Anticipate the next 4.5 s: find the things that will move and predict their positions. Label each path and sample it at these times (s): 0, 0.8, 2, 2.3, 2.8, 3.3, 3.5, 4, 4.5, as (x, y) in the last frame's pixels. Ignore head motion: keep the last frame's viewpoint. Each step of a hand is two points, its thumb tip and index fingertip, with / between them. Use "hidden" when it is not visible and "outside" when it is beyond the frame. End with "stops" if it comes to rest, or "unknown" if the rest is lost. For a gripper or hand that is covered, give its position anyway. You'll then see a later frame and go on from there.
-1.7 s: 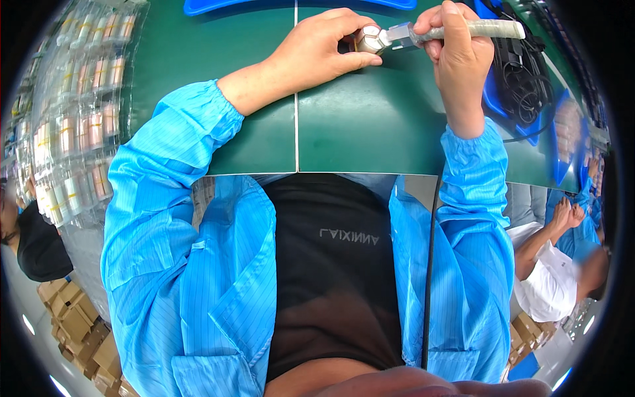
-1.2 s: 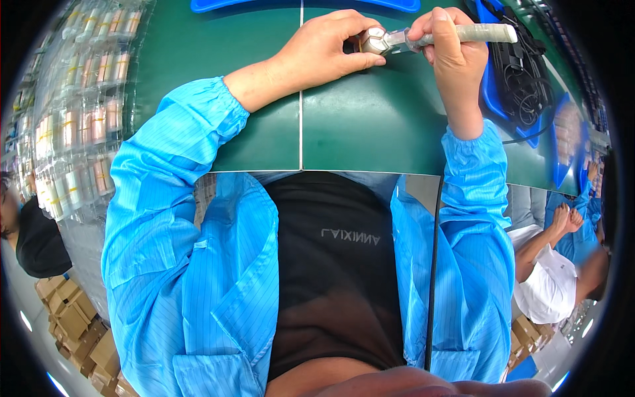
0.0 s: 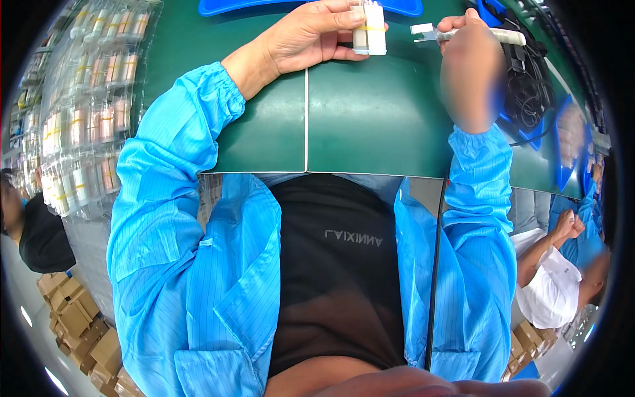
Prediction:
metal wrench tool with taped handle: (466, 35) (463, 36) (456, 35) (464, 34) (473, 38) (463, 54) (461, 53) (451, 46) (449, 46)
rubber-banded bundle of small tubes: (369, 29) outside hidden hidden hidden hidden hidden hidden hidden
rubber-banded bundle of small tubes: hidden outside outside outside (369, 8) (375, 51) stops
left hand: (362, 10)/(384, 15) outside outside outside (367, 8)/outside (377, 74)/(381, 39) stops
right hand: (472, 17)/(455, 24) (466, 14)/(448, 27) (448, 10)/(436, 27) (458, 10)/(444, 27) (475, 17)/(457, 27) (464, 29)/(448, 42) (459, 30)/(443, 43) (439, 21)/(425, 39) (438, 22)/(426, 38)

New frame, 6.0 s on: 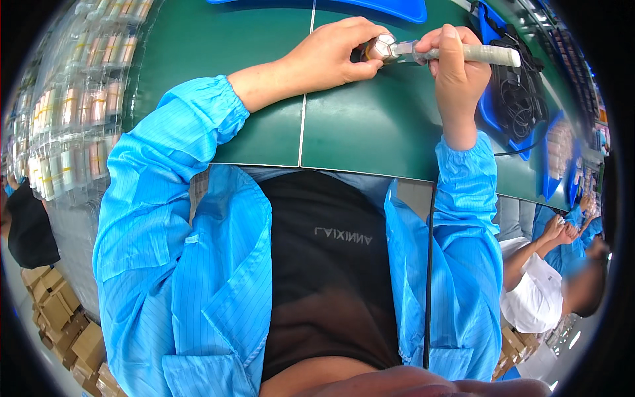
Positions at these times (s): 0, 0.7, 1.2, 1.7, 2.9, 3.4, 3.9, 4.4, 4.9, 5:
metal wrench tool with taped handle: (452, 53) (465, 50) (453, 45) (457, 47) (449, 49) (437, 48) (433, 46) (432, 51) (433, 52) (440, 52)
rubber-banded bundle of small tubes: (380, 49) (381, 46) (381, 46) (382, 45) (338, 21) hidden hidden hidden hidden hidden
left hand: (378, 65)/(390, 41) (384, 65)/(388, 37) (380, 63)/(393, 34) (382, 62)/(393, 35) (333, 7)/(354, 6) unknown
right hand: (449, 29)/(435, 41) (468, 30)/(453, 38) (446, 25)/(441, 43) (448, 25)/(430, 37) (440, 27)/(427, 41) (428, 27)/(419, 42) (420, 28)/(416, 44) (410, 29)/(415, 48) (406, 31)/(417, 50) (416, 31)/(422, 47)

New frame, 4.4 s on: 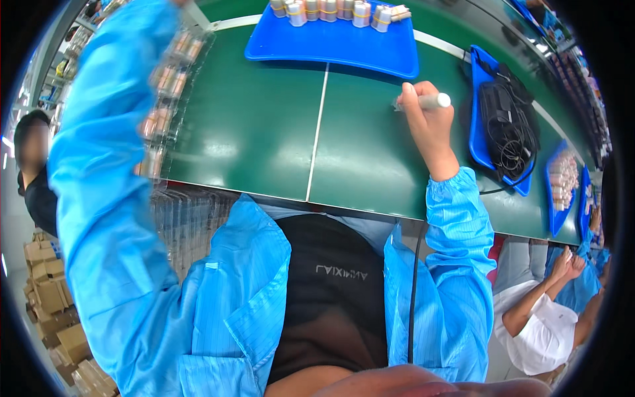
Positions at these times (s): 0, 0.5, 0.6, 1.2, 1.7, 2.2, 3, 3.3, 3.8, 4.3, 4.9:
metal wrench tool with taped handle: (422, 102) (420, 103) (427, 103) (455, 107) (448, 106) (440, 102) (463, 94) (453, 99) (443, 100) (458, 97) (449, 99)
rubber-banded bundle of small tubes: (381, 18) (381, 25) (390, 37) (383, 103) stops
left hand: outside (385, 20)/(388, 9) (391, 30)/(394, 13) (386, 121)/(395, 93) (388, 123)/(395, 95) (386, 120)/(392, 95) (376, 110)/(396, 84) (390, 119)/(387, 90) (388, 118)/(392, 95) (383, 114)/(394, 90) (388, 119)/(393, 96)
right hand: (401, 85)/(407, 101) (397, 88)/(408, 103) (405, 86)/(413, 100) (457, 87)/(445, 96) (448, 85)/(436, 94) (432, 82)/(421, 93) (466, 78)/(455, 86) (453, 81)/(441, 90) (435, 81)/(424, 91) (455, 78)/(443, 88) (447, 81)/(436, 89)

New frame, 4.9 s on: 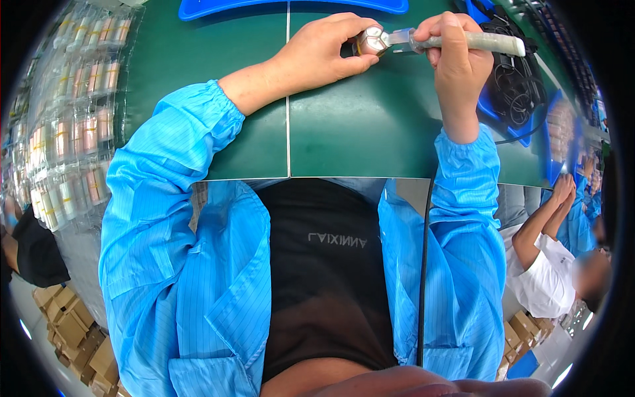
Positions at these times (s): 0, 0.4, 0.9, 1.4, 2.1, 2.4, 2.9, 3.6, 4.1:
metal wrench tool with taped handle: (455, 41) (451, 40) (474, 36) (456, 35) (446, 33) (445, 39) (441, 34) (428, 37) (425, 45)
rubber-banded bundle of small tubes: (371, 42) (372, 41) (369, 36) (355, 20) (340, 21) (353, 29) hidden hidden hidden
left hand: (375, 62)/(379, 34) (375, 60)/(380, 34) (372, 48)/(375, 30) (345, 3)/(377, 10) (324, 1)/(361, 9) (363, 24)/(369, 25) unknown
right hand: (454, 19)/(438, 28) (439, 17)/(424, 29) (478, 17)/(455, 22) (459, 16)/(442, 24) (438, 10)/(423, 25) (438, 15)/(426, 30) (429, 13)/(419, 31) (404, 17)/(403, 33) (396, 21)/(408, 39)

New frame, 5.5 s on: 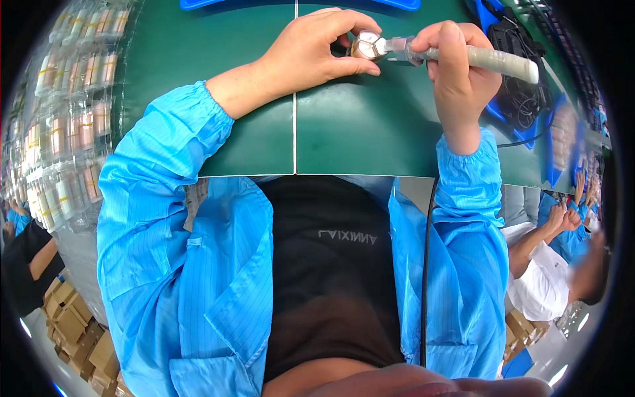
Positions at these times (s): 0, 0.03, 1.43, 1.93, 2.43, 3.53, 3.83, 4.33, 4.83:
metal wrench tool with taped handle: (459, 56) (459, 54) (466, 47) (471, 45) (454, 43) (473, 46) (461, 46) (458, 41) (474, 34)
rubber-banded bundle of small tubes: (367, 47) (367, 47) (366, 45) (367, 42) (368, 42) (373, 39) (374, 40) (373, 39) (364, 28)
left hand: (375, 73)/(378, 34) (375, 73)/(377, 34) (375, 66)/(380, 33) (365, 62)/(380, 28) (367, 61)/(386, 29) (374, 62)/(375, 22) (377, 63)/(383, 28) (374, 60)/(383, 28) (362, 31)/(373, 21)
right hand: (451, 31)/(435, 39) (449, 29)/(432, 37) (471, 25)/(451, 35) (478, 24)/(457, 32) (441, 20)/(423, 33) (476, 24)/(456, 30) (454, 23)/(435, 32) (449, 18)/(432, 29) (485, 19)/(462, 22)

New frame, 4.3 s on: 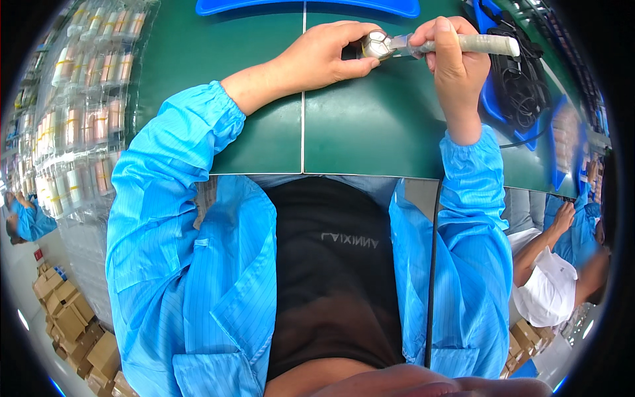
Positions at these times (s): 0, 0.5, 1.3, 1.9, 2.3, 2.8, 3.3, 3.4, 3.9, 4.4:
metal wrench tool with taped handle: (452, 44) (469, 37) (464, 35) (459, 29) (448, 32) (441, 25) (437, 28) (445, 32) (447, 34) (455, 36)
rubber-banded bundle of small tubes: (375, 46) (366, 36) (339, 23) (328, 19) (347, 22) hidden hidden hidden hidden hidden
left hand: (376, 66)/(384, 35) (364, 38)/(374, 29) (323, 4)/(364, 10) outside/(357, 6) (358, 9)/(371, 20) unknown
right hand: (443, 22)/(428, 34) (478, 22)/(457, 26) (467, 18)/(450, 25) (458, 9)/(439, 19) (449, 10)/(432, 27) (436, 7)/(425, 23) (432, 6)/(422, 23) (434, 13)/(426, 30) (433, 13)/(421, 30) (443, 13)/(429, 29)

